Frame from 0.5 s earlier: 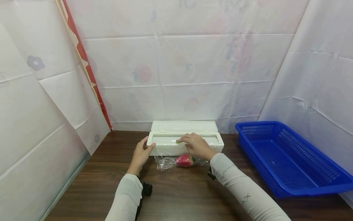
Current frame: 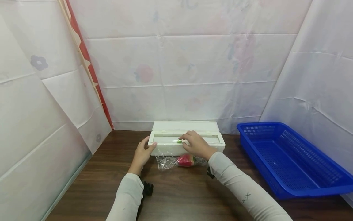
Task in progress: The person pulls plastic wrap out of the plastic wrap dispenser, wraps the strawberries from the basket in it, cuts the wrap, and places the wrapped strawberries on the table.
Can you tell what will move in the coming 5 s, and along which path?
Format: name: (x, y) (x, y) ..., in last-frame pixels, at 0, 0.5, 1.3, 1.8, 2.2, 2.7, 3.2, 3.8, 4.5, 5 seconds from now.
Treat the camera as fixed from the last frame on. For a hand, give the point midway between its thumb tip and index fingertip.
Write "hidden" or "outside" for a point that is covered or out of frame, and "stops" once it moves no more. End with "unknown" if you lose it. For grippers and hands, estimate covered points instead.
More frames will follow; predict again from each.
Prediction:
green slide cutter tab: (180, 141) (180, 141) (178, 141) (175, 142) (173, 142) (171, 142) stops
right hand: (176, 143) (173, 143) (171, 144) (171, 144) (170, 144) (168, 144) (168, 143) (164, 143) stops

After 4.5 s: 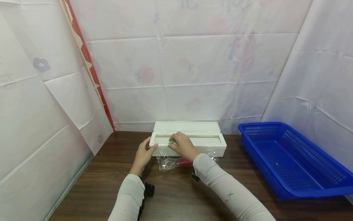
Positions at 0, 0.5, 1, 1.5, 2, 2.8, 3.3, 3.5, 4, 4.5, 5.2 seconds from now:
green slide cutter tab: (171, 142) (169, 142) (167, 142) (166, 143) (163, 142) (163, 142) (163, 142) (163, 143) (159, 143) (158, 143) (156, 143)
right hand: (164, 144) (163, 144) (162, 144) (162, 144) (160, 144) (156, 143) (156, 144) (156, 144) (154, 144) stops

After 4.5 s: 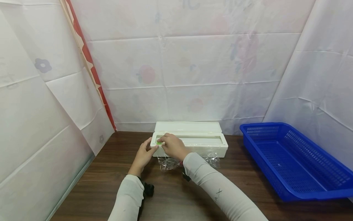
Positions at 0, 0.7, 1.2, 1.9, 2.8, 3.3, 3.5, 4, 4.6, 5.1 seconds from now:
red strawberry: (185, 163) (185, 163) (185, 163) (185, 163) (185, 163) (185, 163) (191, 161) (190, 161) (190, 166) (191, 171)
clear plastic wrap sheet: (172, 163) (172, 163) (172, 163) (172, 163) (172, 163) (186, 154) (187, 155) (187, 157) (187, 160) (181, 171)
left hand: (149, 142) (149, 142) (150, 141) (148, 142) (164, 139) (180, 155) (182, 158) (181, 162) (181, 168) (177, 173)
right hand: (155, 144) (154, 144) (153, 144) (163, 134) (189, 139) (189, 152) (187, 156) (185, 161) (186, 167) (187, 172)

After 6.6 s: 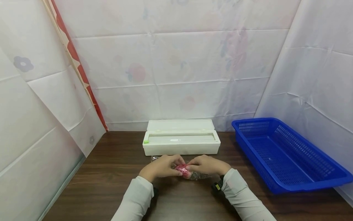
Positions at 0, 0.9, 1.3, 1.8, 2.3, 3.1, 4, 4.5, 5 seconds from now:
red strawberry: (184, 170) (185, 169) (184, 169) (183, 169) (182, 167) (182, 165) (182, 159) (180, 153) (180, 150)
clear plastic wrap sheet: (188, 173) (178, 172) (176, 173) (175, 173) (174, 172) (181, 166) (184, 159) (181, 153) (181, 150)
left hand: (178, 171) (178, 166) (177, 166) (175, 167) (172, 168) (173, 168) (180, 162) (180, 154) (179, 152)
right hand: (182, 170) (188, 168) (181, 168) (178, 171) (178, 169) (179, 167) (179, 160) (180, 153) (183, 149)

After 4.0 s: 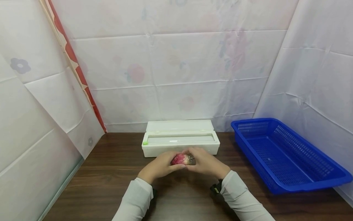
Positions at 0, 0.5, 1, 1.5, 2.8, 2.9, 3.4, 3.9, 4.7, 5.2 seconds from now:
red strawberry: (181, 160) (180, 154) (180, 151) (179, 147) (182, 145) (183, 145) (185, 147) (185, 148) stops
clear plastic wrap sheet: (184, 160) (181, 154) (181, 151) (182, 147) stops
left hand: (179, 163) (179, 155) (178, 153) (177, 149) (180, 145) (181, 146) (184, 147) (183, 148) (179, 146) (180, 148)
right hand: (179, 161) (179, 154) (182, 150) (186, 141) (179, 154) (177, 154) (173, 159) (176, 163) (186, 144) (181, 146)

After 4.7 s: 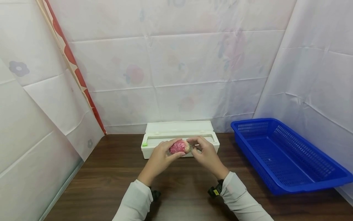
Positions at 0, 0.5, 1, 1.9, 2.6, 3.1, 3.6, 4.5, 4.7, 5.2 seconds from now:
left hand: (179, 148) (180, 149) (180, 149) (175, 155) (168, 147) (170, 150) (173, 148) (177, 145) (176, 146) (176, 149)
right hand: (186, 145) (181, 147) (178, 151) (178, 153) (180, 148) (179, 147) (179, 146) (181, 143) (185, 140) (183, 143)

